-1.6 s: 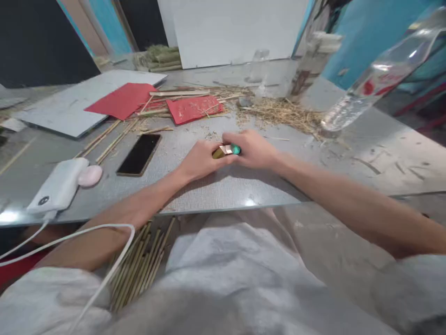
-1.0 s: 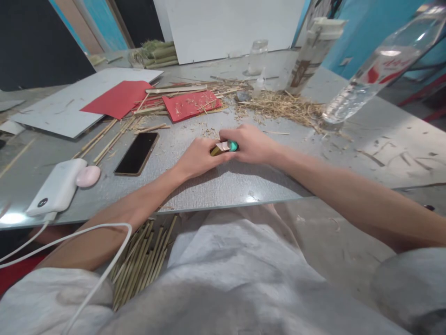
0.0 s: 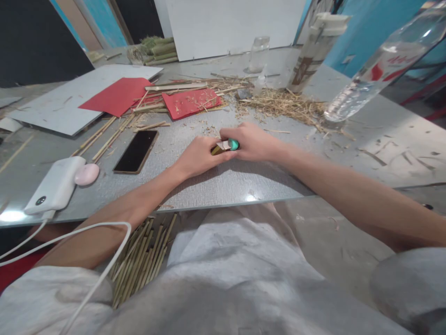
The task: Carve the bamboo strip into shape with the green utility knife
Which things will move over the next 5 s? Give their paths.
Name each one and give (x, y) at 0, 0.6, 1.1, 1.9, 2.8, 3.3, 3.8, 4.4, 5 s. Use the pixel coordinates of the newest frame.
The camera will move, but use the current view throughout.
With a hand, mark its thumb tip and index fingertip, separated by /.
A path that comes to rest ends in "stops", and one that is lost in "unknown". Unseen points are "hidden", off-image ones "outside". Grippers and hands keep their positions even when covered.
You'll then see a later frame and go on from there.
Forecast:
left hand: (237, 154)/(217, 158) (236, 154)/(219, 159) (236, 156)/(219, 160) (235, 156)/(229, 155) (236, 153)/(226, 155) (234, 160)/(222, 161) (234, 159)/(222, 161) (235, 158)/(226, 159) (234, 158)/(226, 158)

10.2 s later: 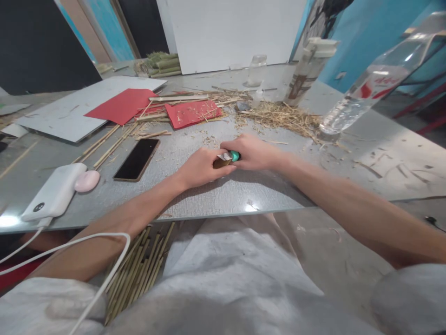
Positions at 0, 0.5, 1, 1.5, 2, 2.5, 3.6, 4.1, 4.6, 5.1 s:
green utility knife: (235, 156) (235, 156) (233, 156) (234, 157) (233, 156) (234, 157) (234, 158) (235, 158) (242, 152) (247, 137)
short yellow-green bamboo strip: (220, 163) (219, 163) (218, 163) (219, 164) (218, 164) (219, 165) (218, 164) (216, 162) (215, 164) (207, 147)
left hand: (234, 168)/(226, 169) (234, 168)/(226, 169) (233, 169)/(226, 169) (234, 169)/(225, 171) (234, 170)/(225, 171) (234, 170)/(224, 171) (235, 169)/(223, 171) (233, 163)/(224, 167) (228, 164)/(226, 165) (224, 145)/(213, 154)
right hand: (229, 163)/(232, 159) (230, 163)/(231, 160) (227, 164)/(230, 160) (228, 164)/(230, 161) (227, 164)/(231, 160) (228, 165)/(231, 161) (227, 164)/(231, 161) (223, 163)/(228, 159) (227, 150)/(230, 152) (231, 134)/(240, 139)

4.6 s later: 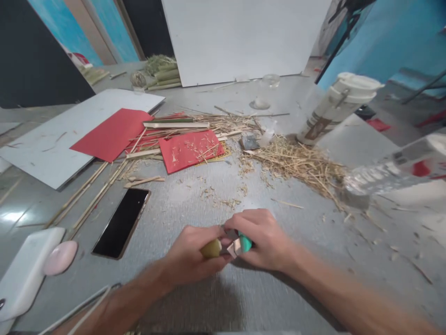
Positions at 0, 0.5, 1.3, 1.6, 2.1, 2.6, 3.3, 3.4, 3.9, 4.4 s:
green utility knife: (245, 244) (252, 218) (251, 213) (231, 202) (242, 209) (232, 208) (229, 213) (228, 213) (230, 217) (231, 212)
short yellow-green bamboo strip: (211, 248) (202, 221) (209, 211) (201, 188) (208, 198) (207, 207) (212, 205) (212, 204) (217, 206) (210, 204)
left hand: (227, 252)/(225, 249) (223, 223)/(209, 230) (228, 208)/(215, 222) (222, 187)/(211, 191) (222, 195)/(222, 206) (229, 218)/(220, 212) (232, 213)/(219, 220) (232, 214)/(220, 218) (236, 223)/(226, 223) (231, 211)/(223, 216)
right hand: (225, 239)/(230, 237) (232, 212)/(243, 217) (229, 209)/(242, 216) (226, 207)/(225, 201) (228, 215)/(230, 203) (229, 214)/(223, 204) (225, 220)/(218, 209) (225, 220)/(219, 207) (226, 224)/(228, 216) (221, 219)/(238, 222)

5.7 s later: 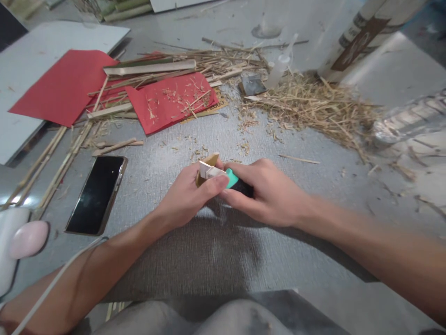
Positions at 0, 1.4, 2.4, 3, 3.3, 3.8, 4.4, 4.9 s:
left hand: (234, 176)/(222, 182) (230, 167)/(216, 185) (231, 166)/(220, 180) (238, 168)/(218, 187) (236, 166)/(218, 186) (233, 175)/(215, 187) (235, 175)/(218, 187) (232, 171)/(215, 189)

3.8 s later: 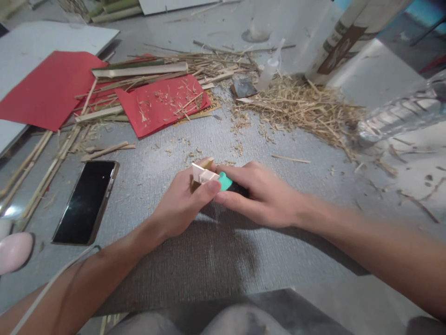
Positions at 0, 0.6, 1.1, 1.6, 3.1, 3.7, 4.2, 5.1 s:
left hand: (227, 178)/(210, 189) (229, 177)/(212, 189) (226, 173)/(210, 191) (223, 170)/(207, 199) (226, 181)/(211, 191) (222, 170)/(211, 191) (218, 168)/(212, 191) (226, 171)/(208, 188)
right hand: (210, 205)/(217, 197) (210, 201)/(215, 197) (210, 201)/(222, 197) (210, 197)/(224, 195) (209, 210)/(225, 213) (208, 199)/(224, 203) (209, 193)/(226, 197) (207, 205)/(213, 199)

